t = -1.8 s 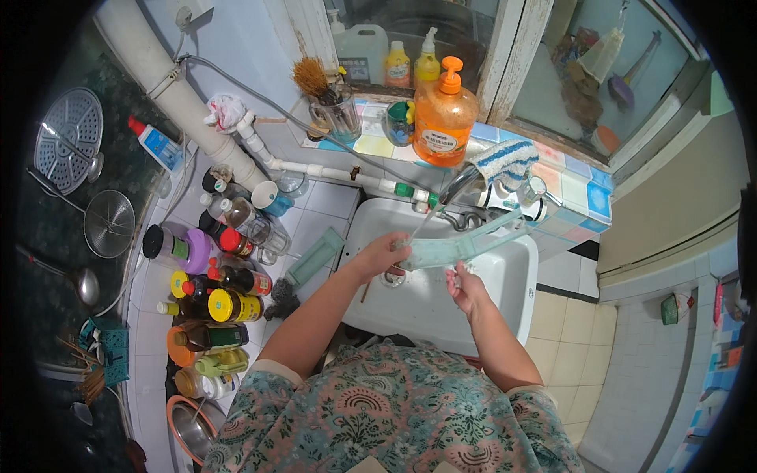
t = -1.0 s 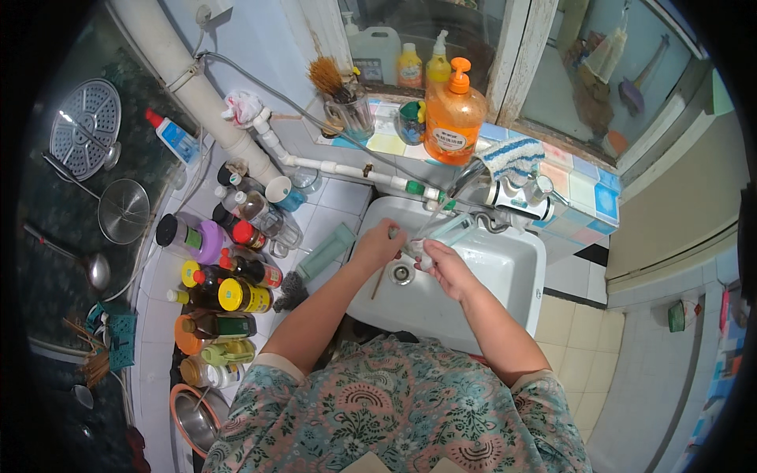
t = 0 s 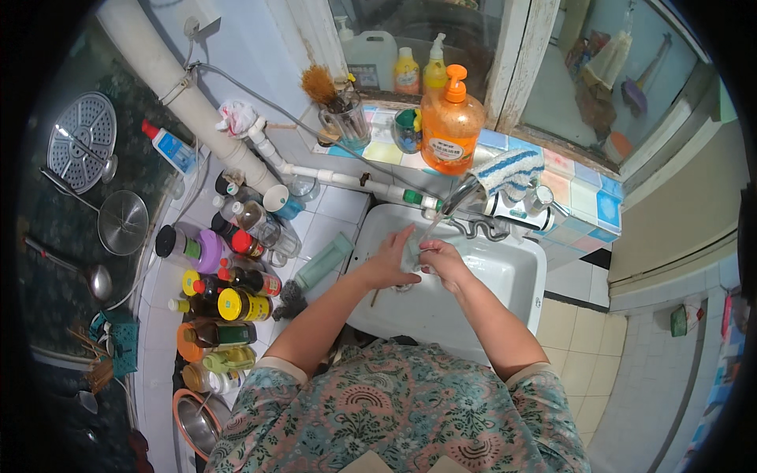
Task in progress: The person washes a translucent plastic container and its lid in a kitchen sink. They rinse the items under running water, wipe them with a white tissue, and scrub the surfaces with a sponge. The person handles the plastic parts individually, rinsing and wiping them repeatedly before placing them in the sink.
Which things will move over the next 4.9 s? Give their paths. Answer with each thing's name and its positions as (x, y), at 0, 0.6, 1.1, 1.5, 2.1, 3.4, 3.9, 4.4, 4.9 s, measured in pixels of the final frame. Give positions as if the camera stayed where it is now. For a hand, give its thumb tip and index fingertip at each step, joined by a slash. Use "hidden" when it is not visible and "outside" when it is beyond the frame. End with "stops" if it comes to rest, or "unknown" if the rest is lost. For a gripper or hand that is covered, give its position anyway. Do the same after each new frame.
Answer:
translucent green plastic container with hinged lid: (414, 251) (411, 260) (413, 257) (408, 260) (411, 259) (412, 266) (410, 268) (421, 277) (411, 274)
crumpled white tissue: (425, 264) (415, 260) (424, 265) (421, 267) (423, 254) (422, 257) (416, 255) (423, 248) (432, 254)
left hand: (418, 273)/(411, 225) (412, 274)/(405, 231) (418, 279)/(412, 235) (414, 277)/(406, 234) (418, 283)/(410, 238) (412, 281)/(413, 243) (401, 276)/(406, 243) (400, 263)/(403, 239) (394, 267)/(396, 245)

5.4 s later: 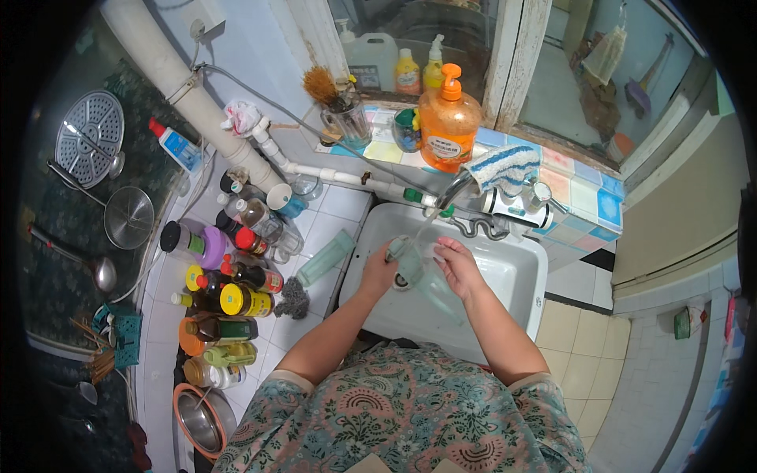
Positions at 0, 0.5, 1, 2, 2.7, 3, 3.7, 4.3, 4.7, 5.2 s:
translucent green plastic container with hinged lid: (426, 279) (426, 281) (430, 288) (431, 288) (428, 288) (421, 283) (417, 261) (424, 264) (421, 259) (443, 257)
crumpled white tissue: (440, 255) (444, 247) (426, 247) (438, 251) (439, 249) (440, 248) (422, 269) (425, 246) (446, 262) (489, 283)
left hand: (393, 260)/(398, 240) (394, 260)/(400, 241) (402, 263)/(408, 243) (400, 265)/(402, 244) (406, 269)/(407, 252) (399, 265)/(402, 244) (410, 275)/(416, 236) (419, 283)/(421, 247) (417, 281)/(421, 243) (397, 262)/(386, 230)
right hand: (434, 252)/(435, 241) (430, 244)/(437, 241) (421, 257)/(420, 242) (434, 254)/(433, 245) (424, 256)/(421, 245) (432, 249)/(432, 247) (419, 264)/(420, 249) (431, 252)/(428, 245) (434, 267)/(438, 256) (489, 266)/(484, 262)

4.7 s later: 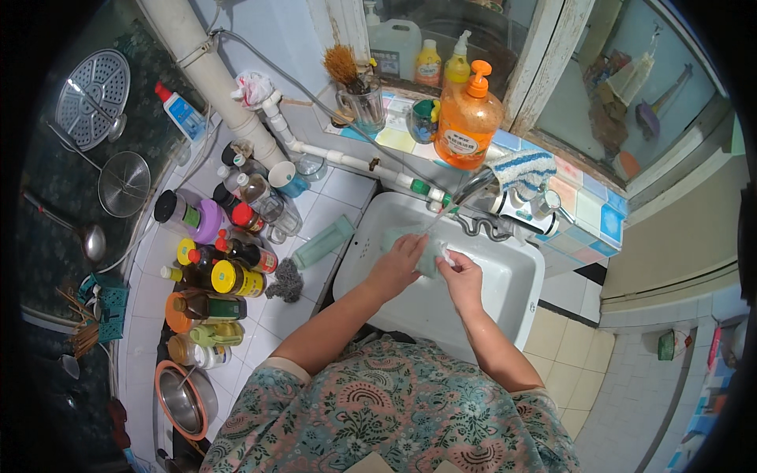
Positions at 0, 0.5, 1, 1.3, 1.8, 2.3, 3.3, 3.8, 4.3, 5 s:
translucent green plastic container with hinged lid: (423, 253) (445, 252) (456, 259) (453, 261) (408, 235) (397, 222) (386, 213) (377, 213) (380, 213) (388, 215)
crumpled white tissue: (448, 258) (488, 284) (504, 284) (496, 260) (444, 266) (441, 249) (421, 260) (418, 258) (420, 256) (425, 260)
left hand: (416, 275)/(425, 237) (398, 253)/(391, 219) (415, 262)/(424, 240) (417, 271)/(416, 263) (413, 255)/(411, 249) (424, 257)/(417, 241) (411, 245)/(406, 231) (409, 245)/(402, 231) (410, 245)/(405, 232) (409, 247)/(409, 237)
right hand: (436, 262)/(440, 252) (490, 266)/(485, 262) (507, 250)/(499, 247) (510, 239)/(501, 237) (458, 255)/(451, 253) (437, 245)/(438, 246) (428, 241)/(432, 233) (423, 239)/(425, 228) (425, 241)/(428, 230) (425, 243)/(427, 235)

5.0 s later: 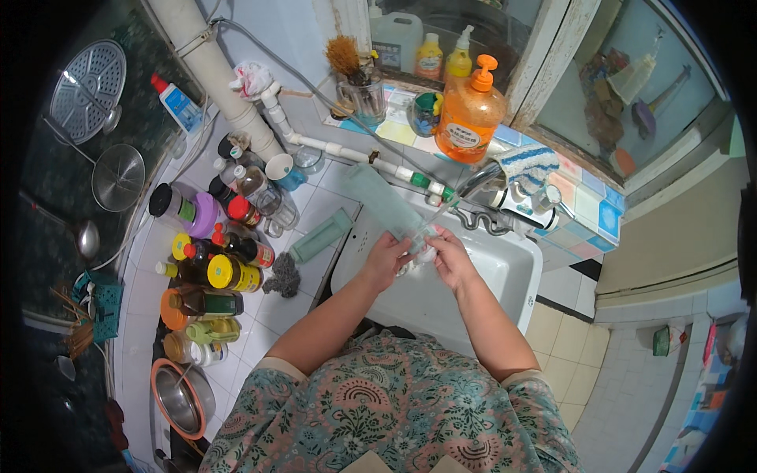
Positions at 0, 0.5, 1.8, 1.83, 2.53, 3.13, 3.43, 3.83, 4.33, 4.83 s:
translucent green plastic container with hinged lid: (388, 208) (425, 217) (415, 248) (414, 249) (392, 238) (430, 246) (448, 255) (453, 261) (451, 257) (432, 246)
crumpled white tissue: (426, 253) hidden hidden hidden (467, 272) (486, 305) (505, 308) (512, 310) (522, 301) (487, 299)
left hand: (410, 240)/(409, 230) (424, 258)/(428, 252) (395, 269)/(398, 253) (395, 267)/(396, 249) (383, 239)/(372, 209) (424, 240)/(420, 231) (417, 234)/(415, 230) (419, 239)/(419, 240) (404, 225)/(414, 229) (398, 237)/(396, 235)
right hand: (426, 236)/(428, 228) (430, 234)/(435, 231) (442, 211)/(435, 214) (441, 212)/(435, 216) (477, 236)/(486, 243) (491, 273)/(484, 271) (514, 274)/(507, 273) (523, 272)/(514, 281) (539, 269)/(532, 271) (494, 271)/(504, 269)

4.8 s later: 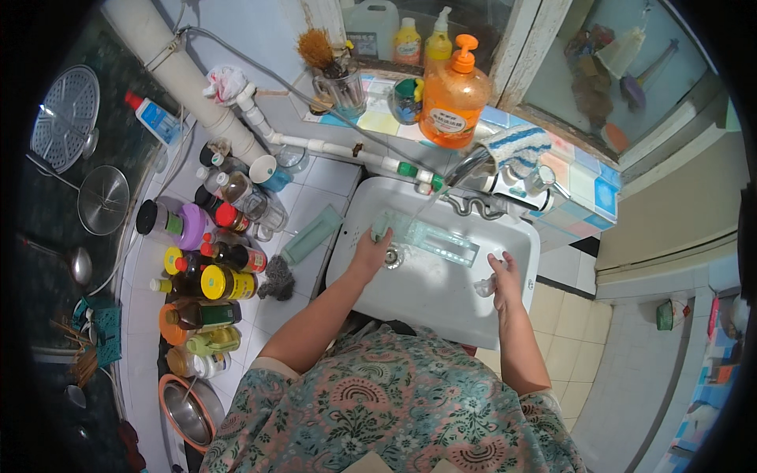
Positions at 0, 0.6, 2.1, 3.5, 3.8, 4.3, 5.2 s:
translucent green plastic container with hinged lid: (423, 236) (414, 259) (435, 281) (452, 289) (452, 289) (421, 245) (422, 253)
translucent green plastic tray: (311, 234) (311, 234) (424, 243) (416, 240) (420, 240) (423, 280) (423, 280)
crumpled white tissue: (485, 286) (474, 295) (463, 308) hidden (412, 283) (484, 281) (445, 280)
left hand: (388, 231)/(387, 228) (350, 260)/(343, 231) (411, 272)/(403, 255) (391, 247)/(395, 243) (387, 243)/(394, 239) (354, 227)/(364, 231) (374, 229)/(373, 233)
right hand: (490, 257)/(500, 254) (469, 266)/(464, 271) (455, 286)/(460, 290) (392, 263)/(400, 256) (398, 260)/(406, 258) (495, 243)/(489, 245) (447, 255)/(444, 256)

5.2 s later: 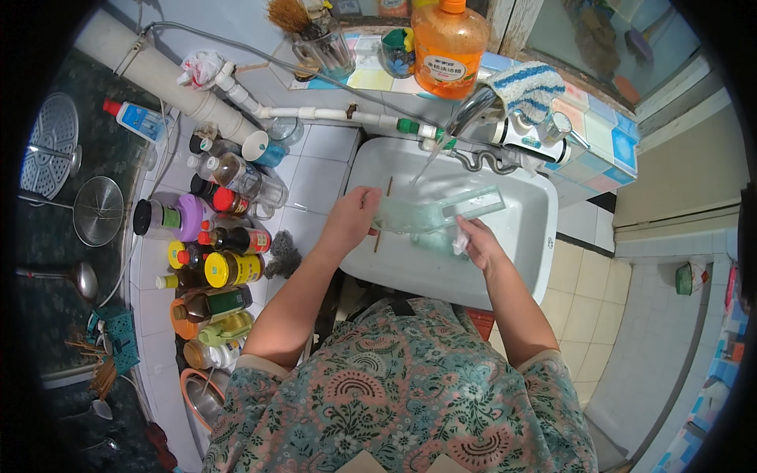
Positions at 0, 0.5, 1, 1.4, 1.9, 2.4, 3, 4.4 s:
translucent green plastic container with hinged lid: (433, 214) (443, 205) (417, 199) (434, 210) (436, 208) (433, 203) (418, 193) (411, 188)
crumpled white tissue: (460, 242) (455, 234) (458, 239) (450, 204) (430, 220) (443, 195) (436, 184) (427, 197)
left hand: (377, 192)/(377, 197) (406, 231)/(393, 191) (407, 221)/(404, 190) (425, 231)/(422, 194) (415, 232)/(413, 193) (412, 224)/(410, 186) (398, 212)/(399, 172) (382, 202)/(377, 158)
right hand: (461, 215)/(458, 216) (454, 199)/(449, 205) (462, 243)/(460, 223) (452, 216)/(453, 192) (437, 235)/(429, 219) (454, 213)/(445, 197) (442, 202)/(429, 183) (432, 213)/(425, 204)

